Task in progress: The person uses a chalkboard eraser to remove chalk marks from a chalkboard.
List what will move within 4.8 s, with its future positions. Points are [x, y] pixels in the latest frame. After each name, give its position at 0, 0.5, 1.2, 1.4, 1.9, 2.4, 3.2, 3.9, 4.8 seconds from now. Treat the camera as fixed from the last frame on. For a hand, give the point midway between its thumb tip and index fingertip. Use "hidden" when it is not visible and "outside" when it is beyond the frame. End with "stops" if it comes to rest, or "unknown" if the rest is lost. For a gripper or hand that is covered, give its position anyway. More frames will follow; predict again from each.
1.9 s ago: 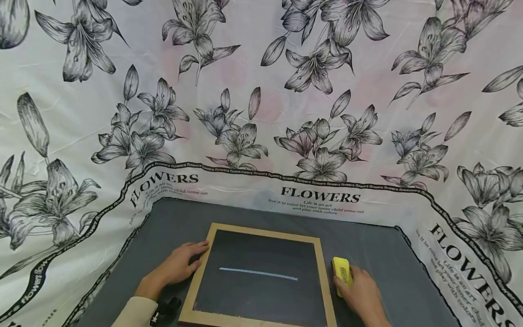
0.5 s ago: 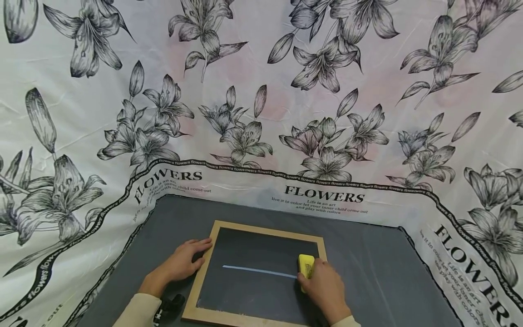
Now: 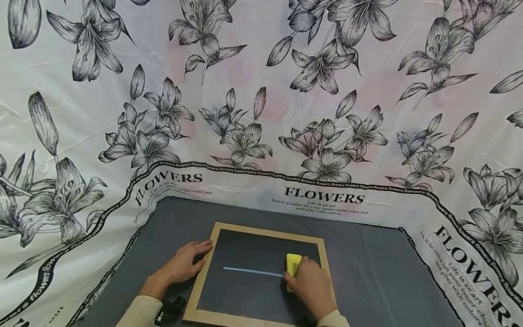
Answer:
yellow chalkboard eraser: [294, 272] [278, 268] [256, 264] [248, 263] [235, 261] [228, 261] [240, 262] [258, 265] [291, 271]
right hand: [298, 268] [280, 265] [257, 263] [249, 263] [236, 260] [230, 258] [244, 259] [261, 262] [294, 269]

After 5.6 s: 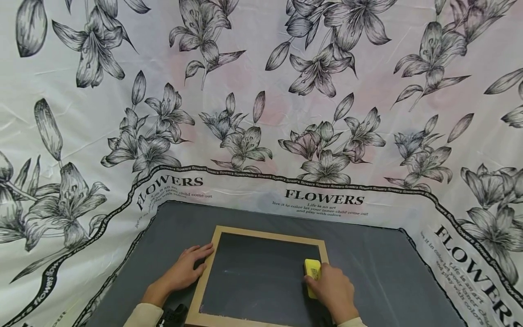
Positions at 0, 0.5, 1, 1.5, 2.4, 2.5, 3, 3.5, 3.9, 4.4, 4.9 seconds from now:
yellow chalkboard eraser: [313, 277] [308, 276] [293, 274] [281, 271] [256, 267] [255, 267] [246, 265] [238, 264] [233, 264] [229, 264] [233, 265]
right hand: [316, 275] [310, 274] [296, 273] [283, 268] [257, 264] [255, 264] [247, 262] [240, 262] [234, 262] [231, 261] [235, 262]

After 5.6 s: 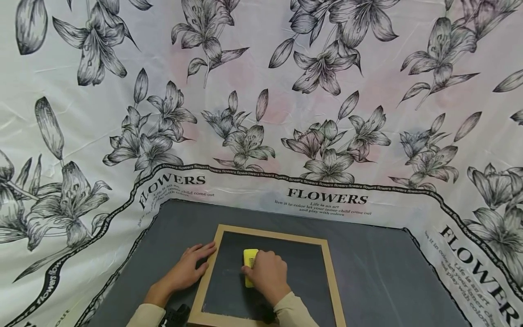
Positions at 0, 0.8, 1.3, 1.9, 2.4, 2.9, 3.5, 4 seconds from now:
yellow chalkboard eraser: [251, 267] [272, 270] [289, 272] [304, 274] [311, 276] [310, 275] [295, 274] [281, 272]
right hand: [255, 264] [276, 267] [293, 270] [307, 273] [313, 273] [312, 274] [298, 271] [282, 270]

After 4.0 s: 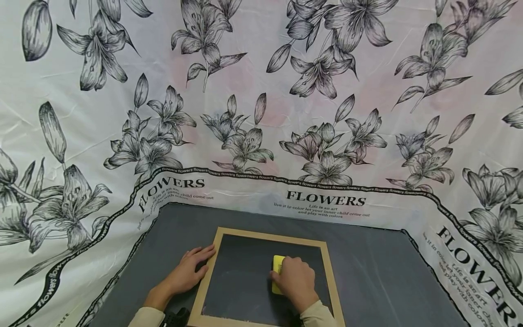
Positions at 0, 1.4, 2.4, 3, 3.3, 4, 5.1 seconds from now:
yellow chalkboard eraser: [280, 274] [261, 271] [243, 270] [235, 269] [234, 270] [233, 271] [272, 276]
right hand: [282, 272] [262, 267] [246, 266] [237, 266] [236, 266] [237, 268] [275, 273]

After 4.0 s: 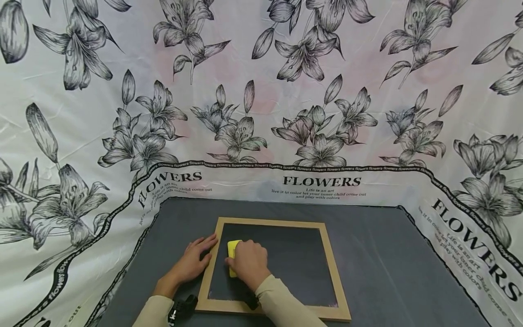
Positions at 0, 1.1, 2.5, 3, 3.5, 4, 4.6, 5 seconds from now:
yellow chalkboard eraser: [235, 258] [272, 260] [314, 260] [319, 260] [311, 259] [297, 257] [280, 256] [266, 254]
right hand: [238, 255] [276, 257] [318, 257] [323, 258] [313, 258] [300, 255] [280, 255] [268, 254]

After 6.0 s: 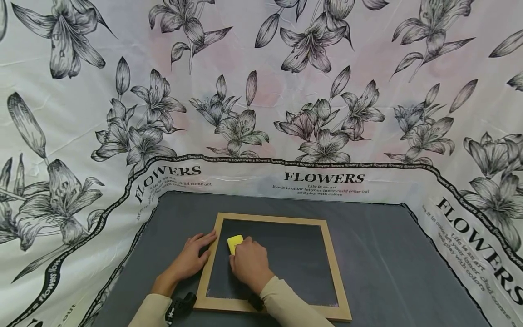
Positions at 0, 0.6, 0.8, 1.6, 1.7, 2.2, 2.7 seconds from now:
yellow chalkboard eraser: [239, 251] [232, 254] [231, 256] [229, 274] [229, 275] [237, 254] [293, 223]
right hand: [242, 252] [238, 252] [236, 254] [230, 271] [230, 273] [241, 253] [296, 219]

